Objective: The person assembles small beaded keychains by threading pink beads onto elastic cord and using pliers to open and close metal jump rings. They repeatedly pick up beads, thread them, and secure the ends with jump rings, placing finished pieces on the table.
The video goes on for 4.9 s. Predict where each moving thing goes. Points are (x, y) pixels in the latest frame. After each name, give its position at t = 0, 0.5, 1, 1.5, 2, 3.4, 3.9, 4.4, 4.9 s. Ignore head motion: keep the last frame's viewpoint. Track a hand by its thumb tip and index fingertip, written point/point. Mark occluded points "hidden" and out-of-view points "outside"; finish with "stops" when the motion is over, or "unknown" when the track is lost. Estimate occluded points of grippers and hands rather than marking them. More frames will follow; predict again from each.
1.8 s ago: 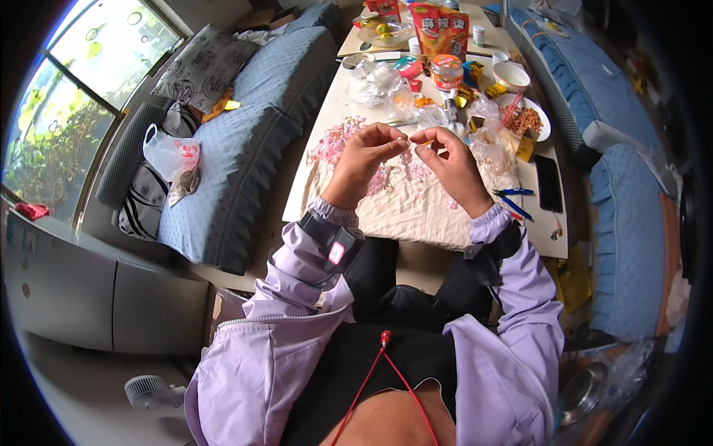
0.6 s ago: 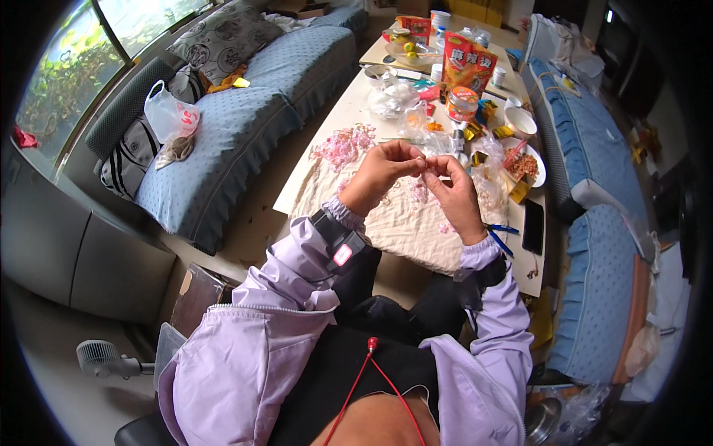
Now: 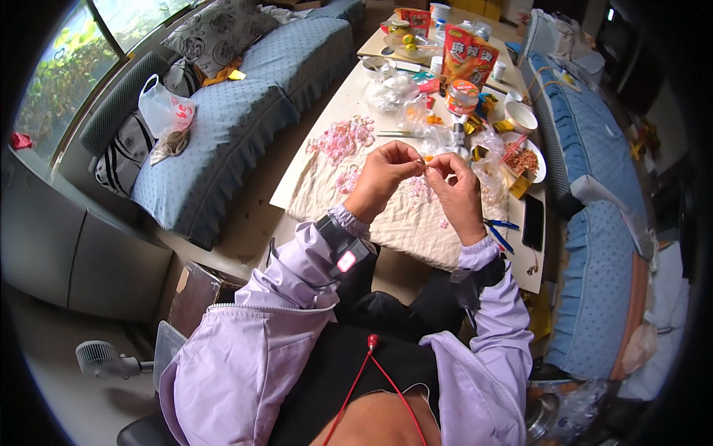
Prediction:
red-handled pliers: (478, 245) (478, 245) (478, 245) (478, 245) (478, 245) (478, 245) (473, 236) (449, 221) (438, 222)
pink beaded keychain: (422, 178) (420, 185) (414, 195) (416, 193) (415, 191) (414, 205) (409, 210) (414, 215) (411, 217)
left hand: (420, 164)/(416, 158) (422, 176)/(417, 171) (421, 172)/(423, 180) (420, 173)/(423, 182) (414, 175)/(420, 176) (412, 195)/(415, 201) (407, 205)/(410, 208) (414, 209)/(418, 214) (413, 210)/(416, 215)
right hand: (430, 171)/(432, 168) (430, 173)/(435, 170) (432, 177)/(436, 172) (427, 176)/(432, 170) (423, 170)/(429, 170) (459, 214)/(470, 201) (475, 257)/(487, 233) (457, 243)/(464, 208) (448, 242)/(452, 208)

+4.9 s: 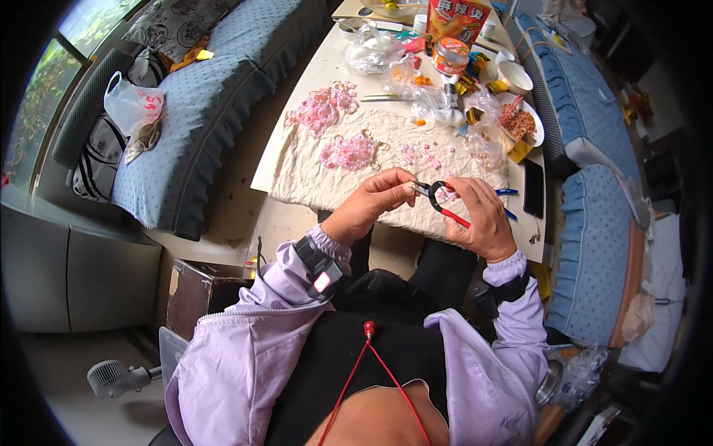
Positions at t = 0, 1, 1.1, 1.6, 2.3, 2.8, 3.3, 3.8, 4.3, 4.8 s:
red-handled pliers: (439, 197) (442, 197) (441, 197) (438, 200) (475, 207) (476, 208) (477, 209) (469, 203) (482, 207) (482, 207)
pink beaded keychain: (409, 193) (407, 191) (407, 191) (403, 188) (386, 183) (329, 111) hidden hidden hidden hidden
pink beaded keychain: hidden hidden hidden hidden hidden hidden hidden (370, 153) (364, 141) (387, 183)
left hand: (410, 185)/(414, 190) (406, 189)/(414, 185) (406, 188)/(414, 185) (403, 183)/(409, 187) (385, 174)/(389, 181) (336, 94)/(337, 99) (351, 122)/(350, 119) (368, 155)/(364, 151) (371, 135)/(368, 135) (386, 185)/(389, 184)
right hand: (451, 218)/(454, 180) (453, 218)/(456, 182) (452, 219)/(456, 183) (447, 217)/(446, 194) (476, 219)/(488, 200) (475, 222)/(490, 200) (477, 222)/(491, 201) (467, 209)/(472, 194) (437, 196)/(441, 189) (420, 188)/(423, 183)

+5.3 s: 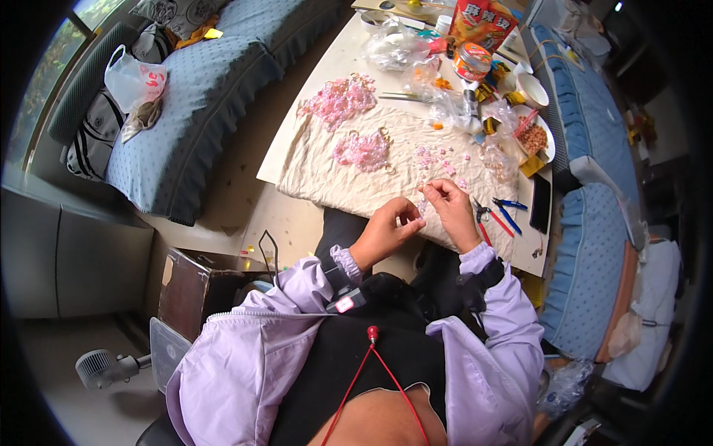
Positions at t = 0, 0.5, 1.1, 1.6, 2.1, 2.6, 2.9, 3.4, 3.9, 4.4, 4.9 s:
pink beaded keychain: (420, 207) (392, 225) (383, 218) (386, 206) (386, 189) (392, 167) (398, 175) (422, 192) (419, 194) (421, 194) (433, 167)
small pink bead charm: hidden hidden hidden hidden (424, 154) (426, 158) (429, 159) (429, 169) (431, 167) (437, 169) (445, 166)
left hand: (421, 224)/(414, 215) (406, 215)/(405, 214) (395, 194)/(390, 204) (384, 181)/(389, 194) (388, 172)/(394, 178) (390, 148)/(392, 151) (399, 152)/(401, 156) (424, 173)/(420, 169) (431, 169)/(428, 168) (430, 160)/(430, 165) (435, 149)/(437, 147)
right hand: (426, 187)/(422, 189) (408, 210)/(406, 207) (433, 154)/(434, 152) (416, 147)/(418, 144) (427, 152)/(431, 152) (433, 162)/(430, 160) (430, 170)/(428, 165) (432, 173)/(434, 166) (436, 170)/(435, 168) (442, 173)/(449, 169) (450, 167)/(450, 167)

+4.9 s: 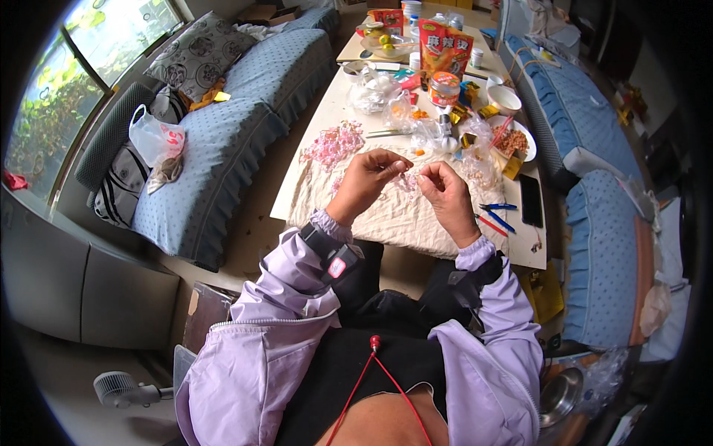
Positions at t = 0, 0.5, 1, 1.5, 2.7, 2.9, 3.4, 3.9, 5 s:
pink beaded keychain: (407, 181) (406, 179) (410, 187) (414, 194) (411, 205) (414, 205) (418, 209) (413, 209) (413, 217)
left hand: (404, 165)/(408, 164) (405, 159)/(403, 162) (410, 169)/(411, 166) (414, 178)/(413, 171) (412, 180)/(412, 179) (414, 180)/(413, 181) (413, 184)/(411, 183) (409, 187)/(409, 187) (405, 199)/(405, 199)
right hand: (420, 177)/(422, 178) (420, 172)/(420, 174) (419, 172)/(418, 174) (422, 174)/(424, 178) (419, 183)/(418, 181) (422, 184)/(422, 182) (420, 188)/(419, 185) (415, 192)/(415, 191) (415, 202)/(414, 196)

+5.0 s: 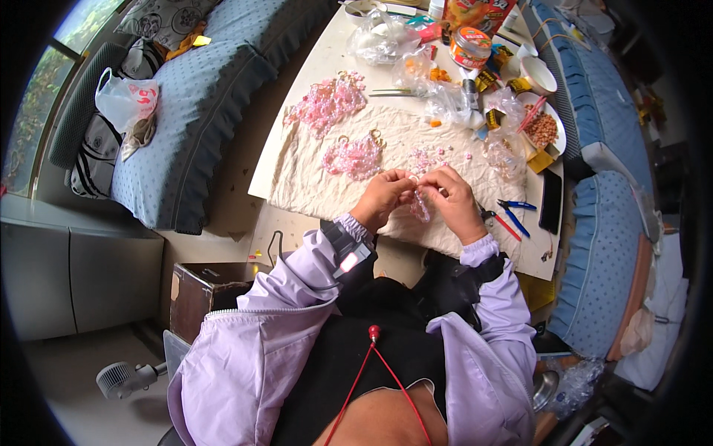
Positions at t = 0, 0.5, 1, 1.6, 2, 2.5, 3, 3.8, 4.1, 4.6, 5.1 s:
pink beaded keychain: (420, 205) (421, 210) (426, 204) (429, 210) (422, 221) (423, 222) (429, 215) (425, 223) (419, 236) (428, 233) (428, 227)
left hand: (412, 179)/(412, 180) (416, 189)/(414, 190) (423, 189)/(421, 187) (427, 198)/(426, 192) (425, 199)/(424, 196) (424, 200)/(425, 195) (425, 201)/(427, 192) (428, 206)/(429, 200) (428, 214)/(429, 208) (429, 210)/(426, 202) (429, 212)/(422, 208)
right hand: (425, 189)/(424, 182) (429, 201)/(429, 193) (433, 196)/(431, 198) (435, 197)/(435, 196) (432, 201)/(433, 199) (437, 203)/(435, 202) (437, 201)/(435, 199) (437, 205)/(437, 204) (437, 213)/(439, 212) (436, 209)/(434, 209) (437, 208)/(432, 207)

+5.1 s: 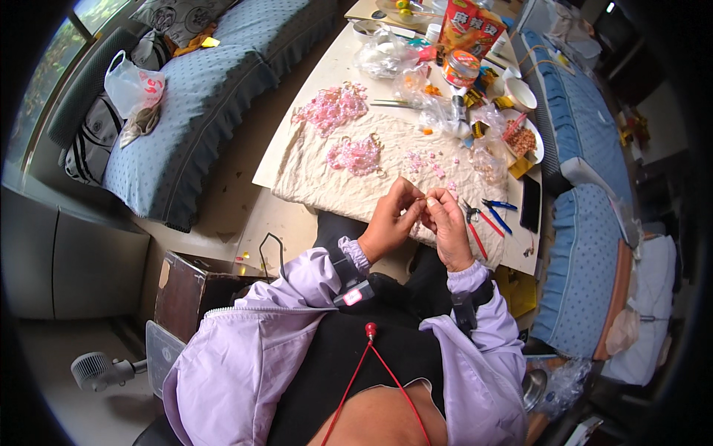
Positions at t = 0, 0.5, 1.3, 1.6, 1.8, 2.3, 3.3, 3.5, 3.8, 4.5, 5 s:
pink beaded keychain: (422, 215) (410, 235) (409, 234) (430, 225) (427, 222) (421, 219) (429, 217) (430, 220) (424, 227) stops
right hand: (430, 199)/(426, 198) (430, 212)/(433, 211) (430, 208)/(427, 209) (434, 205)/(431, 208) (432, 204)/(429, 207) (433, 204)/(431, 205) (440, 196)/(436, 198) (439, 197)/(435, 197) (434, 202)/(433, 202) (435, 208)/(437, 208) (434, 208)/(435, 208)

